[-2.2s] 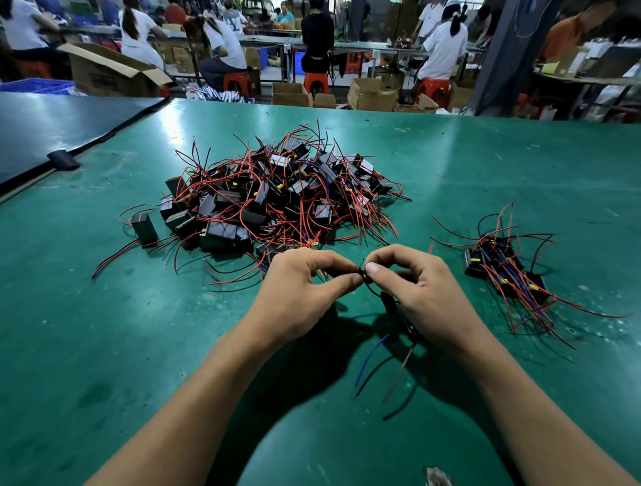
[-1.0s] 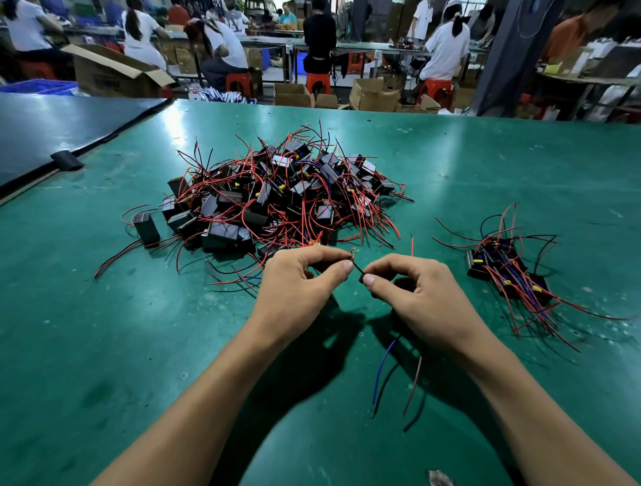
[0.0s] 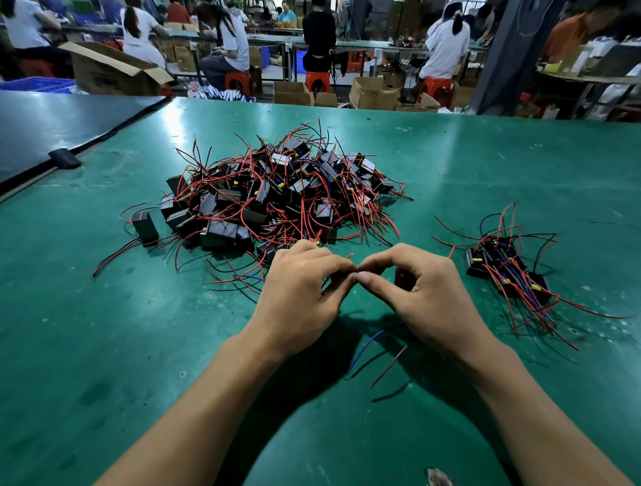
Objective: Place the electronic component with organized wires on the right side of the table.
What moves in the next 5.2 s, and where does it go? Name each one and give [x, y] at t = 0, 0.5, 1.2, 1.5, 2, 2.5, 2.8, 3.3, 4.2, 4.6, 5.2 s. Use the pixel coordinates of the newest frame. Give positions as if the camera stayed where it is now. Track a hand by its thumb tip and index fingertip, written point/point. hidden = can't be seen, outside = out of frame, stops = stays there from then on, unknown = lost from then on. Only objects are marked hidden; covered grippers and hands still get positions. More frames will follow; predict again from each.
black box component with blue and brown wires: [405, 280] [403, 281] [400, 283] [400, 283] hidden hidden hidden [427, 320] [414, 276] [389, 302] [408, 327]
left hand: [357, 274]/[355, 270] [358, 274]/[357, 273] [354, 275]/[355, 270] [356, 276]/[356, 272] [354, 274]/[356, 273] [354, 274]/[355, 271] [355, 274]/[355, 273] [352, 271]/[351, 269] [350, 303]/[356, 299] [343, 274]/[350, 270] [355, 274]/[362, 268]
right hand: [358, 277]/[361, 272] [362, 267]/[368, 285] [360, 279]/[357, 265] [360, 277]/[357, 266] [359, 274]/[362, 286] [361, 280]/[359, 270] [360, 274]/[364, 277] [410, 242]/[408, 248] [394, 265]/[374, 260] [371, 272]/[377, 268] [367, 273]/[366, 274]

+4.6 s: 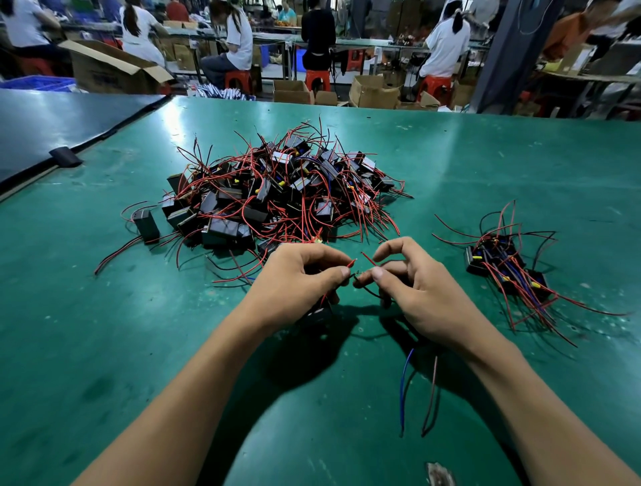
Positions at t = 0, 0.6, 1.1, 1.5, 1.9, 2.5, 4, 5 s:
black box component with blue and brown wires: [389, 299] [407, 324] [407, 329] [403, 334] [412, 342] [414, 349] [418, 350] [413, 344]
black box component with blue and brown wires: [316, 314] [327, 308] [328, 308] [331, 305] [326, 312] [327, 307] [323, 318] [320, 308]
left hand: [343, 271]/[350, 267] [355, 271]/[361, 265] [356, 266]/[359, 263] [353, 264]/[359, 265] [356, 272]/[360, 275] [358, 270]/[361, 271] [353, 275]/[356, 274] [345, 264]/[346, 262]
right hand: [371, 270]/[376, 265] [366, 270]/[366, 272] [363, 272]/[361, 276] [360, 266]/[358, 251] [362, 266]/[363, 264] [365, 260]/[363, 269] stops

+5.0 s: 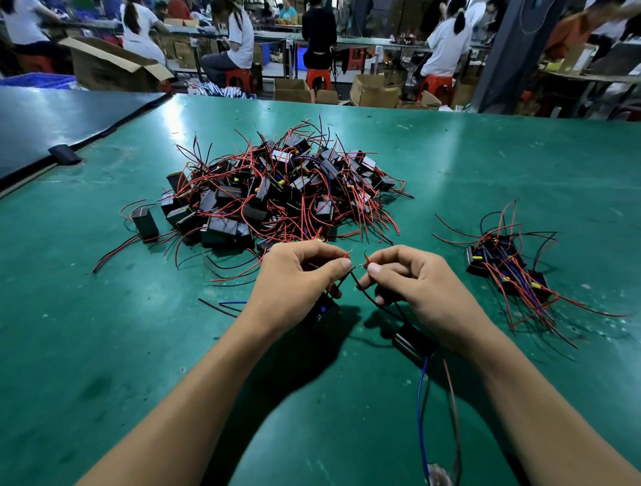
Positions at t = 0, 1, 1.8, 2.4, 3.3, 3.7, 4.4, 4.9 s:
black box component with blue and brown wires: [414, 344] [415, 339] [414, 343] [412, 341] [426, 352] [425, 349] [423, 344] [429, 352]
left hand: [346, 264]/[347, 261] [355, 263]/[358, 268] [351, 262]/[354, 264] [353, 264]/[355, 267] [358, 277]/[360, 275] stops
right hand: [369, 267]/[366, 268] [363, 270]/[357, 274] [359, 278]/[360, 282] [358, 278]/[357, 282] [363, 267]/[366, 286] [363, 276]/[360, 268] [364, 274]/[362, 271] [364, 271]/[368, 288]

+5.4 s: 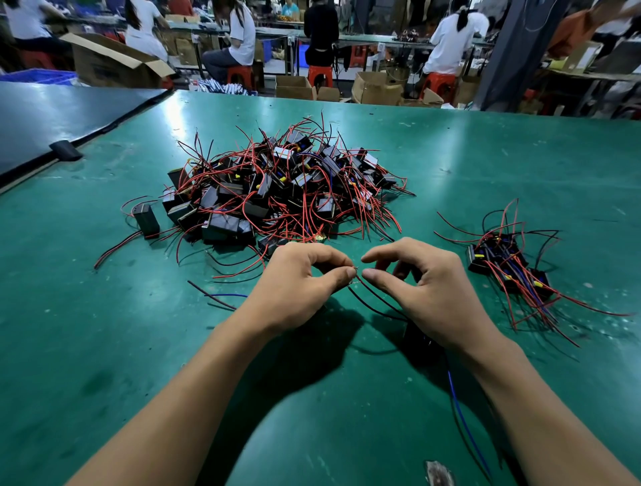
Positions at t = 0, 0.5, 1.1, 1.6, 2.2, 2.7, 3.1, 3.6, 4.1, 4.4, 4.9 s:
black box component with blue and brown wires: [421, 341] [420, 340] [422, 341] [422, 342] [426, 347] [432, 341] [440, 341] [443, 352] [463, 320] [474, 302] [499, 296]
black box component with blue and brown wires: hidden hidden hidden hidden hidden hidden [339, 289] [358, 289] [375, 291] [380, 291] [426, 275]
left hand: [352, 270]/[352, 273] [355, 273]/[355, 273] [352, 270]/[353, 271] [356, 275]/[356, 274] [358, 274]/[359, 274] [358, 270]/[361, 270] [331, 246]/[334, 240] [341, 270]/[345, 259] [351, 264]/[365, 258] [326, 246]/[343, 243] [313, 247]/[325, 245]
right hand: [364, 273]/[365, 265] [360, 270]/[361, 270] [365, 267]/[364, 271] [359, 274]/[358, 269] [364, 265]/[370, 280] [363, 263]/[369, 284] [396, 245]/[396, 263] [358, 321]/[362, 325] [371, 284]/[386, 286] [356, 299]/[355, 280] [442, 260]/[437, 249]

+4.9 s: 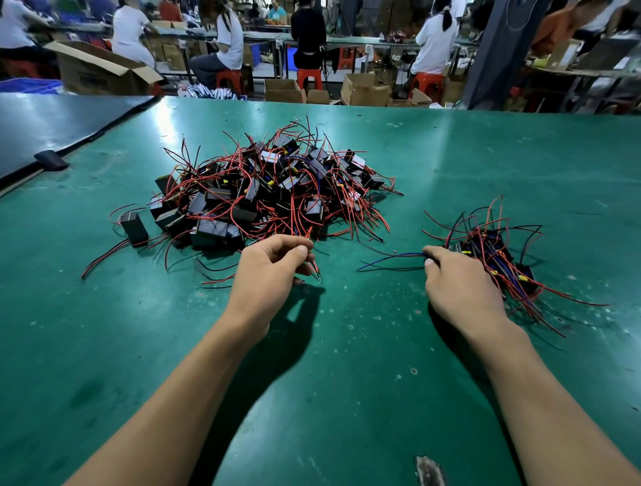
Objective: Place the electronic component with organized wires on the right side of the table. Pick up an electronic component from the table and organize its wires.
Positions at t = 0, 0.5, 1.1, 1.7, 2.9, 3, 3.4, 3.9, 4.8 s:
black box component with blue and brown wires: [479, 292] [508, 282] stops
black box component with blue and brown wires: [412, 273] [469, 248] stops
left hand: [302, 251]/[313, 248] [307, 259]/[319, 257] [306, 262]/[317, 262] [308, 260]/[313, 258] [333, 273]/[333, 270] [328, 271]/[331, 268] [324, 271]/[329, 269] [324, 269]/[329, 268] [322, 277]/[331, 270]
right hand: [431, 259]/[426, 248] [387, 263]/[390, 244] [406, 261]/[413, 248] [365, 221]/[370, 213] [396, 267]/[385, 253] [394, 282]/[385, 264] [432, 252]/[426, 248] [440, 246]/[436, 228] [311, 224]/[311, 196]

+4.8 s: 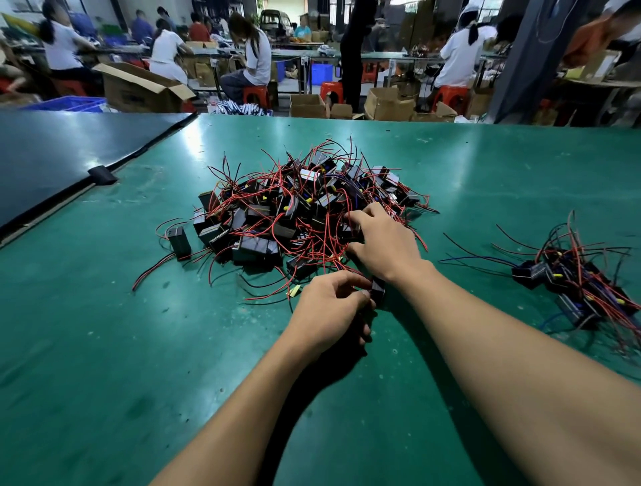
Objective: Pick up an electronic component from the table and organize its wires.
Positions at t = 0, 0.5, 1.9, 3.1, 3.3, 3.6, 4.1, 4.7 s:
black box component with red wires: [377, 292] [378, 291] [419, 343] [361, 323] [359, 327] [365, 320] [367, 322] [362, 299]
black box component with red wires and yellow tag: [353, 233] [389, 202] [445, 298] [461, 314] [463, 311] [453, 311] [443, 297] [446, 297]
left hand: [365, 296]/[375, 290] [364, 298]/[373, 293] [387, 301]/[393, 301] [361, 314]/[361, 306] [370, 295]/[373, 276] [386, 308]/[386, 286] [381, 293]/[388, 294] [371, 288]/[381, 291]
right hand: [350, 241]/[349, 213] [390, 205]/[389, 199] [438, 280]/[445, 293] [443, 288]/[441, 283] [424, 312]/[423, 301] [421, 307]/[425, 306] [422, 279]/[421, 282] [408, 283]/[413, 288]

